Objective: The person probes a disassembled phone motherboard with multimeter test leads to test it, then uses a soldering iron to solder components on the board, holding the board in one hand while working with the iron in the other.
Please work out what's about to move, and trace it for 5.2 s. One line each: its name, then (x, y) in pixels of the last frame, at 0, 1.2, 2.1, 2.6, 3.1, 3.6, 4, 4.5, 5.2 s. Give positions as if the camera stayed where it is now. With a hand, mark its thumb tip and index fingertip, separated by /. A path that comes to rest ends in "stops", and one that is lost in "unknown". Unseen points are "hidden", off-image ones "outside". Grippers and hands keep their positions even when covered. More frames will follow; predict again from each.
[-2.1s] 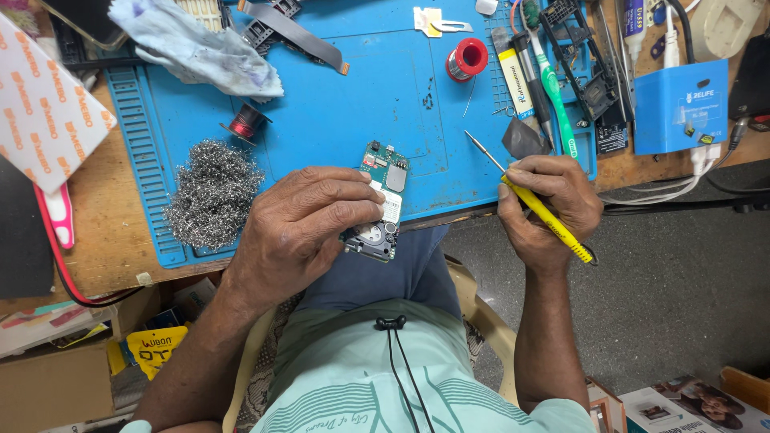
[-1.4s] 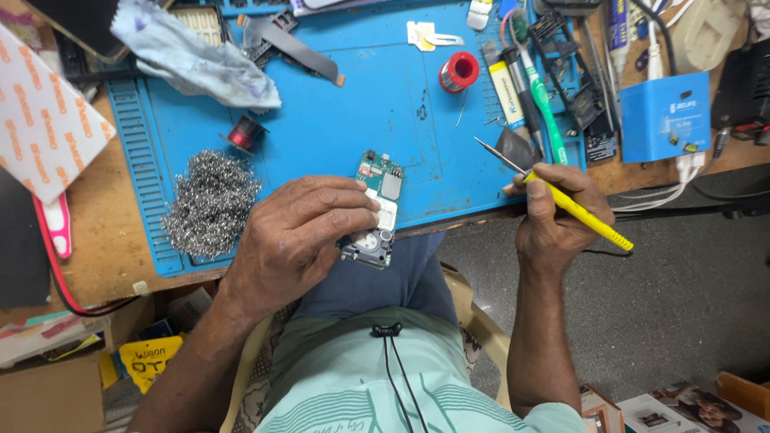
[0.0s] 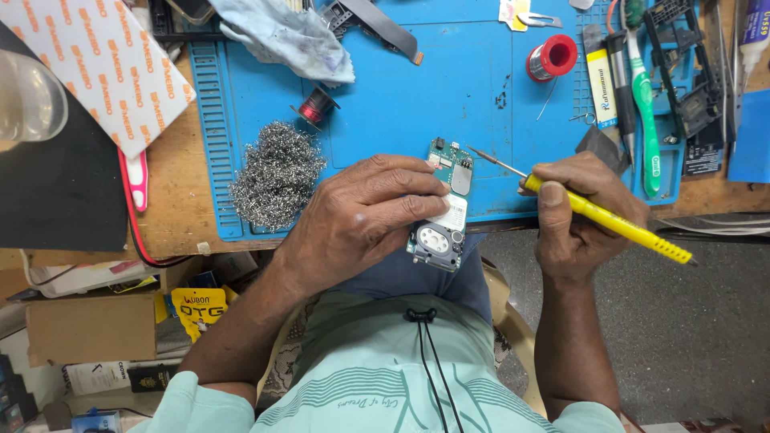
yellow soldering iron: (582, 206) (563, 209) (563, 209) (566, 210) (565, 210) (570, 211) (579, 210) stops
right hand: (551, 179)/(547, 169) (531, 181)/(530, 176) (532, 181)/(530, 176) (536, 181)/(535, 176) (535, 182)/(533, 178) (537, 182)/(536, 177) (545, 181)/(543, 175) stops

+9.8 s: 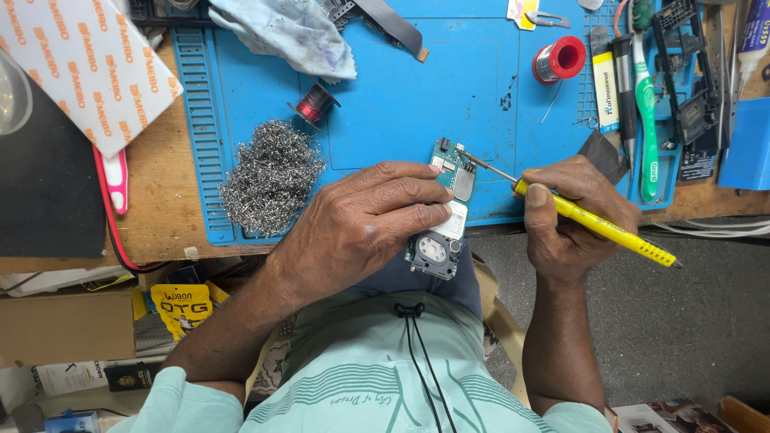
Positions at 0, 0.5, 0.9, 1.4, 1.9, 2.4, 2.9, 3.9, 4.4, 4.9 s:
green phone motherboard: (440, 209) (440, 208) (440, 207) (441, 206) (453, 202) (455, 201) (454, 200) (457, 200) (470, 196) (527, 183)
yellow soldering iron: (569, 209) (573, 207) (567, 206) (577, 205) (589, 204) (588, 207) (581, 207) (585, 207) (596, 206) (691, 182)
right hand: (536, 180)/(536, 175) (540, 179)/(537, 176) (532, 177)/(533, 174) (545, 177)/(542, 173) (549, 175)/(558, 170) (547, 180)/(556, 168) (542, 182)/(549, 168) (544, 181)/(549, 167) (557, 177)/(565, 165) (651, 155)/(657, 141)

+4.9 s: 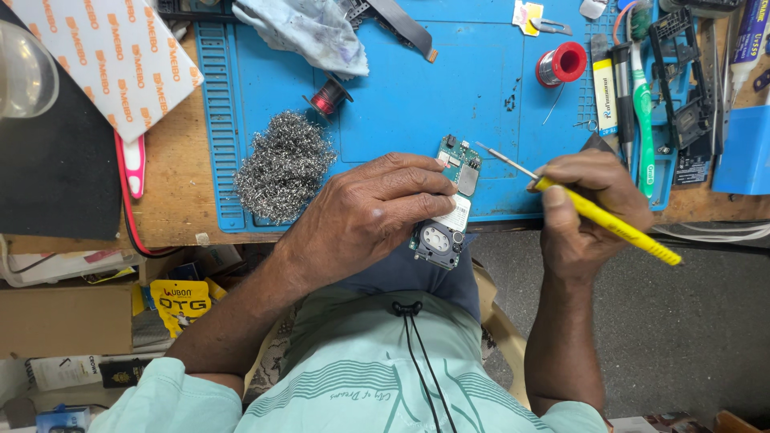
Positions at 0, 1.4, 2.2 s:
green phone motherboard: (448, 202) outside outside
yellow soldering iron: (582, 206) outside outside
left hand: (424, 220)/(452, 202) outside outside
right hand: (552, 182)/(558, 170) outside outside

